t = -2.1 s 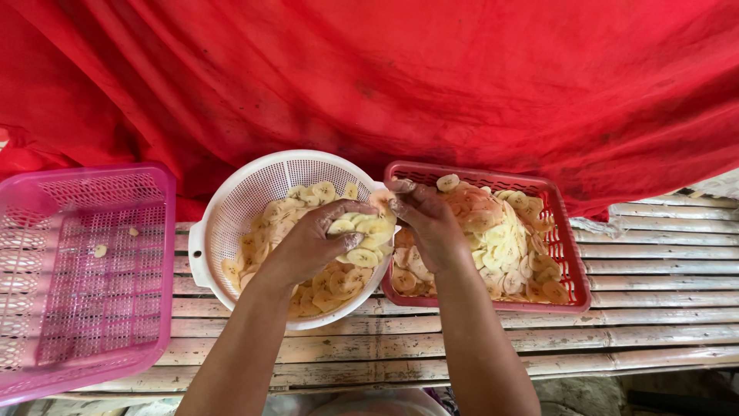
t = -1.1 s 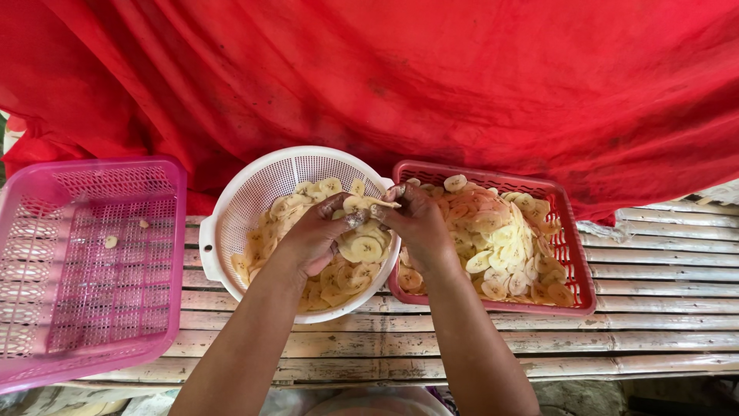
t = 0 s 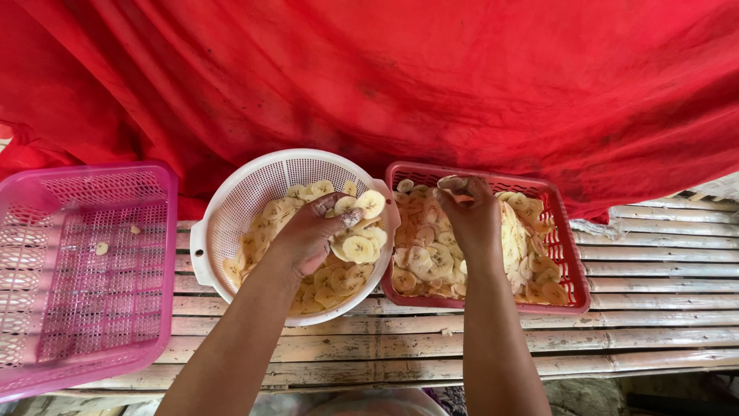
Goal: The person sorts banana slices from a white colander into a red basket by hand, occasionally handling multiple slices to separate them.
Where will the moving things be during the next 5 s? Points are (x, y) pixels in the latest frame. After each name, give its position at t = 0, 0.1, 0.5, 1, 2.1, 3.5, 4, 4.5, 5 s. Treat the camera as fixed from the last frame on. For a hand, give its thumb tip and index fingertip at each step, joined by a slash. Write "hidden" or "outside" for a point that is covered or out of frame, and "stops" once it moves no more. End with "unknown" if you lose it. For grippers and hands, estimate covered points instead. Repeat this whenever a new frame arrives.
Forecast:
bunch of banana slices: (359, 230) (363, 229) (364, 224) (373, 228) (364, 217) (361, 219) (352, 208) stops
left hand: (354, 214)/(359, 200) (360, 213)/(364, 199) (360, 204)/(367, 192) (365, 211)/(371, 193) (350, 202)/(355, 180) (351, 209)/(365, 203) (354, 214)/(353, 193) stops
right hand: (439, 190)/(443, 185) (424, 198)/(424, 188) (440, 184)/(436, 176) (407, 210)/(405, 189) (438, 193)/(438, 182) (387, 220)/(384, 209) (390, 224)/(391, 207) (410, 212)/(407, 205) (418, 201)/(415, 202)

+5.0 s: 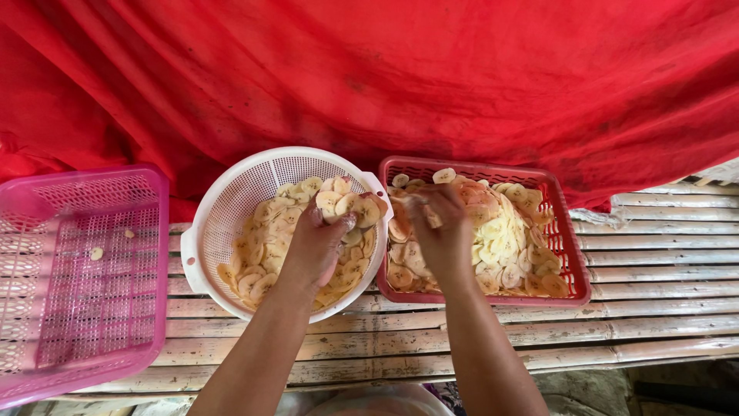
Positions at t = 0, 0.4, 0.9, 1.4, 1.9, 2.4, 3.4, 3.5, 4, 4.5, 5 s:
bunch of banana slices: (349, 207) (352, 206) (352, 206) (356, 209) (370, 217) (376, 220) (385, 223) (386, 223) (392, 227) (392, 218) (373, 216)
banana slice: hidden hidden hidden hidden hidden hidden (415, 192) (430, 178) hidden hidden hidden
left hand: (353, 216)/(351, 191) (359, 221)/(355, 187) (367, 222)/(359, 189) (341, 198)/(364, 189) (361, 213)/(375, 204) (362, 217)/(376, 206) (376, 225)/(386, 208) (376, 225)/(383, 206) (382, 233)/(392, 212) (380, 225)/(393, 205) (368, 229)/(371, 191)
right hand: (411, 199)/(408, 200) (395, 218)/(394, 194) (435, 196)/(439, 183) (452, 190)/(453, 179) (392, 226)/(386, 208) (388, 226)/(387, 212) (420, 205)/(423, 198) (437, 193)/(441, 180) (417, 215)/(415, 195) (413, 207)/(409, 192) (451, 178)/(452, 167)

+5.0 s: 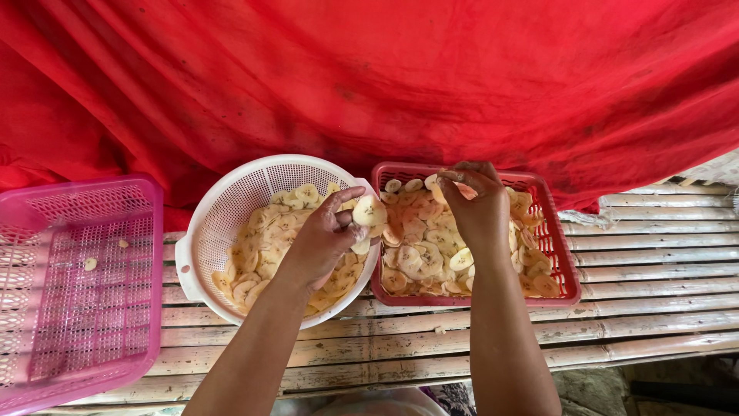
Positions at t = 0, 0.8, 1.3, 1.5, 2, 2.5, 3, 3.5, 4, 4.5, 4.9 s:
bunch of banana slices: (367, 220) (387, 238) (378, 236) (373, 223) hidden hidden hidden hidden hidden hidden hidden
bunch of banana slices: hidden hidden hidden hidden hidden (354, 225) (354, 225) (346, 240) (347, 230) (345, 233) (343, 225)
banana slice: hidden hidden (419, 214) (441, 215) hidden hidden hidden hidden hidden hidden hidden
left hand: (363, 232)/(365, 195) (377, 247)/(382, 197) (369, 231)/(372, 189) (361, 219)/(365, 169) (379, 197)/(377, 171) (354, 246)/(351, 213) (351, 238)/(347, 212) (349, 233)/(340, 212) (326, 211)/(342, 202) (326, 232)/(332, 202) (328, 218)/(332, 189)
right hand: (443, 181)/(444, 170) (435, 195)/(430, 179) (429, 212)/(422, 199) (448, 204)/(448, 192) (445, 203)/(440, 195) (491, 199)/(494, 183) (489, 205)/(487, 188) (449, 220)/(443, 208) (359, 230)/(357, 213) (381, 210)/(377, 203) (434, 193)/(431, 175)

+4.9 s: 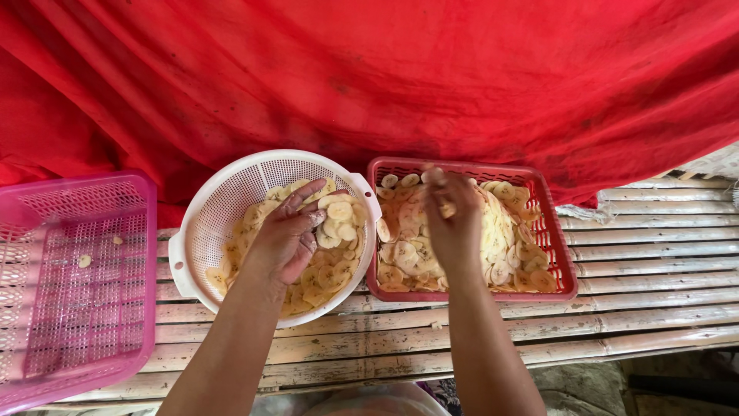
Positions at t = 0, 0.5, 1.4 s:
bunch of banana slices: (337, 221) (344, 217) (371, 219)
left hand: (322, 213)/(326, 184) (325, 214)/(330, 180) (361, 213)/(356, 182)
right hand: (429, 189)/(426, 171) (390, 211)/(388, 198) (394, 205)/(387, 196)

